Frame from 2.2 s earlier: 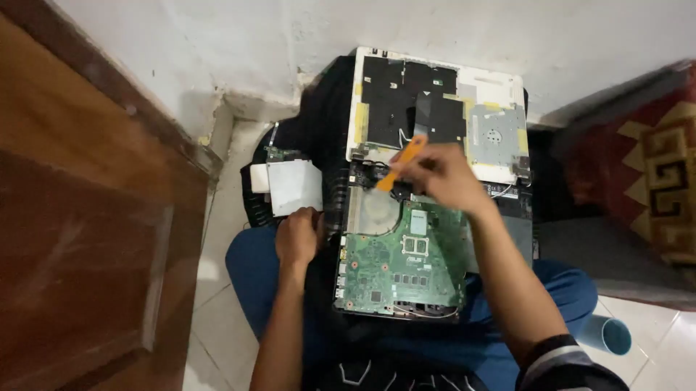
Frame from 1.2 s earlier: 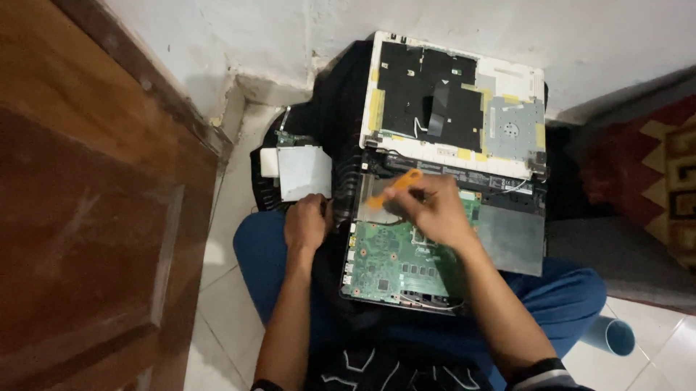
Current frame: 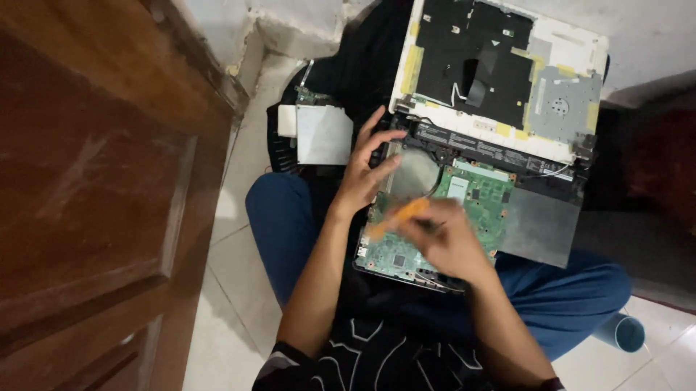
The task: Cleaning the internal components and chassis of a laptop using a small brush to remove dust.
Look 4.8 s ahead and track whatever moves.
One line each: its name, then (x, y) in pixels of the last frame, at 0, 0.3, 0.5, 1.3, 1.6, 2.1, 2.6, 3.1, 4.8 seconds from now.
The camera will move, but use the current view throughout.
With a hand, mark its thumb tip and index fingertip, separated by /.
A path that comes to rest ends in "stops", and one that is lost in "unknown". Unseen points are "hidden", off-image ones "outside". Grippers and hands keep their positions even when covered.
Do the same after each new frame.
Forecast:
small orange-handled brush: (396, 219) (415, 206) (413, 221) (439, 277) (420, 284) (415, 305) hidden hidden (669, 263)
opened laptop with exposed motherboard: (485, 153) (486, 155) (486, 154) (486, 150) (481, 151) (481, 148) (491, 157) stops
left hand: (402, 158)/(404, 133) (399, 159)/(404, 135) (398, 158)/(403, 134) (375, 202)/(363, 166) (381, 269)/(367, 243) (379, 265)/(366, 240) (375, 265)/(366, 242) (376, 260)/(361, 238) (375, 257)/(368, 237)
right hand: (386, 223)/(387, 225) (406, 216)/(404, 216) (410, 226)/(408, 227) (434, 288)/(426, 269) (417, 302)/(410, 290) (416, 323)/(399, 306) (632, 286)/(616, 283) outside (666, 261)/(641, 238)

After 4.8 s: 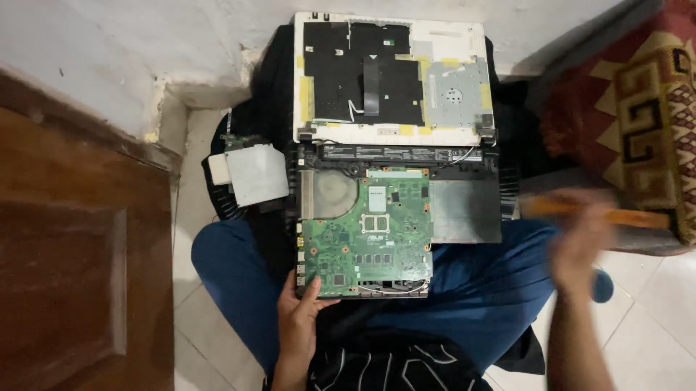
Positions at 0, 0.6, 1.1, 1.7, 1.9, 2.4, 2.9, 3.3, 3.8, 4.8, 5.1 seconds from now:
small orange-handled brush: (593, 212) (347, 273) (336, 266) (349, 316) (361, 313) (386, 322) (432, 298) (477, 269) (476, 263) (441, 252) (446, 228)
left hand: (318, 278)/(313, 260) (323, 277)/(328, 267) (307, 278)/(332, 270) (307, 280)/(329, 278) (313, 280)/(327, 271) (327, 281)/(321, 268) (363, 284)/(370, 274) (376, 285)/(388, 287) (396, 299)/(403, 297) (381, 310)/(396, 292) (380, 309)/(392, 285)
right hand: (588, 211)/(566, 194) (348, 277)/(338, 265) (336, 276)/(319, 263) (340, 316)/(331, 303) (360, 316)/(349, 300) (376, 321)/(371, 313) (429, 297)/(425, 292) (464, 274)/(460, 266) (469, 273)/(462, 264) (438, 259)/(432, 253) (436, 240)/(429, 237)

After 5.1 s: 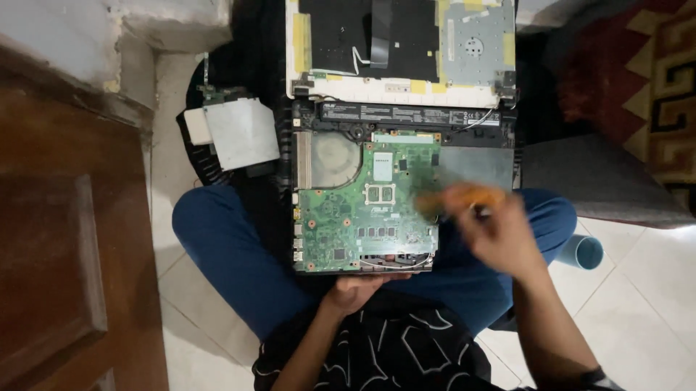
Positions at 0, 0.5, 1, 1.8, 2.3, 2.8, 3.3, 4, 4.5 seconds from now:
small orange-handled brush: (459, 200) (462, 198) (463, 219) (476, 128) (422, 168) (413, 136) (387, 174) (358, 193) (341, 177)
left hand: (380, 280)/(394, 256) (381, 277)/(391, 252) (381, 275)/(388, 245) (383, 276)/(392, 247) (382, 277)/(396, 255) (383, 276)/(389, 242) (381, 277)/(388, 242) (381, 278)/(397, 247) (382, 273)/(401, 248)
right hand: (447, 213)/(440, 209) (457, 210)/(450, 209) (466, 223)/(455, 215) (475, 143)/(461, 137) (425, 172)/(414, 171) (416, 142)/(404, 142) (397, 167)/(379, 167) (357, 194)/(346, 194) (352, 182)/(334, 194)

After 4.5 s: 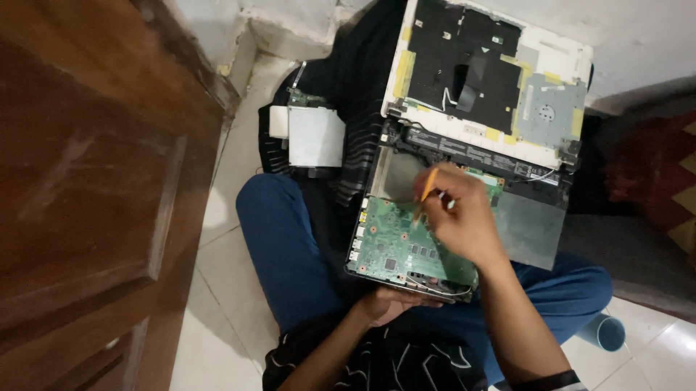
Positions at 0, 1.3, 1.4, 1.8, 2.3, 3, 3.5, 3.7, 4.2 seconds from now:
small orange-handled brush: (425, 193) (406, 223) (404, 225) (405, 224) (398, 243) (400, 264) (415, 221) (416, 231) (442, 258)
right hand: (432, 200)/(416, 206) (396, 226)/(389, 229) (396, 220)/(392, 222) (394, 221)/(388, 227) (388, 239)/(381, 240) (403, 253)/(392, 272) (407, 224)/(397, 219) (407, 236)/(397, 231) (436, 265)/(423, 266)

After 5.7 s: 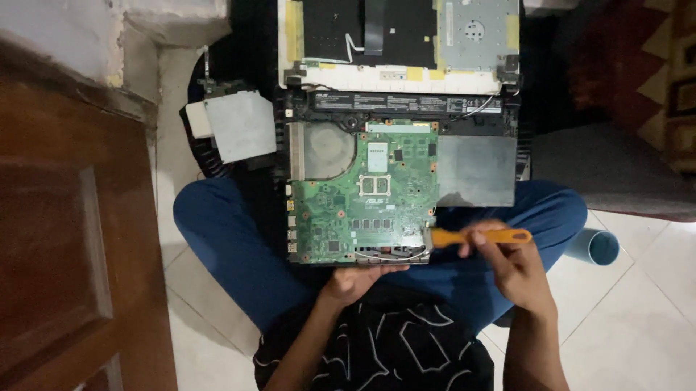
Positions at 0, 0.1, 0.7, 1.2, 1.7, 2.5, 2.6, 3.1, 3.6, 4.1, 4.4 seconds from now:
small orange-handled brush: (477, 237) (489, 229) (477, 217) (476, 147) (421, 126) (352, 136) (347, 141) (358, 136) (345, 145) (347, 137) (346, 137)
left hand: (356, 268)/(390, 248) (355, 270)/(391, 250) (351, 261)/(401, 249) (382, 268)/(391, 237) (380, 271)/(388, 242) (379, 269)/(397, 249) (381, 268)/(399, 248) (381, 270)/(397, 243) (375, 270)/(402, 248) (381, 269)/(399, 248) (382, 269)/(401, 247)
right hand: (474, 235)/(462, 236) (483, 230)/(470, 230) (471, 210)/(462, 221) (479, 135)/(467, 140) (418, 118)/(408, 130) (344, 134)/(340, 136) (338, 138)/(336, 142) (350, 141)/(344, 144) (337, 143)/(334, 147) (336, 136)/(334, 142) (339, 135)/(337, 138)

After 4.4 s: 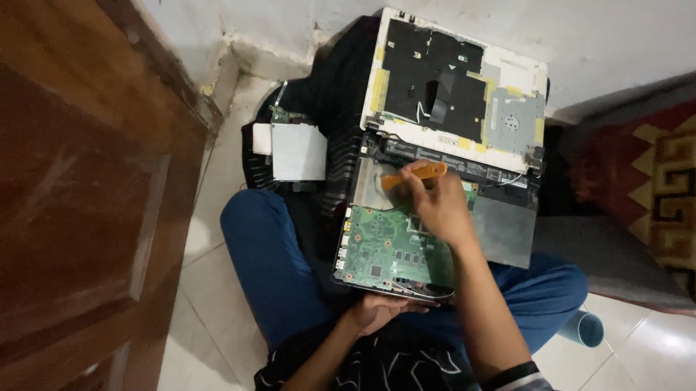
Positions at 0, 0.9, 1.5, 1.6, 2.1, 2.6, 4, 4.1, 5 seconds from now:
small orange-handled brush: (411, 176) (401, 144) (397, 155) (405, 153) (396, 162) (397, 163) (390, 194) (388, 191) (384, 177)
right hand: (407, 173)/(401, 176) (396, 146)/(390, 143) (394, 157)/(388, 150) (398, 158)/(393, 148) (393, 167)/(384, 156) (394, 169)/(385, 155) (391, 199)/(380, 204) (389, 194)/(378, 200) (379, 178)/(376, 187)

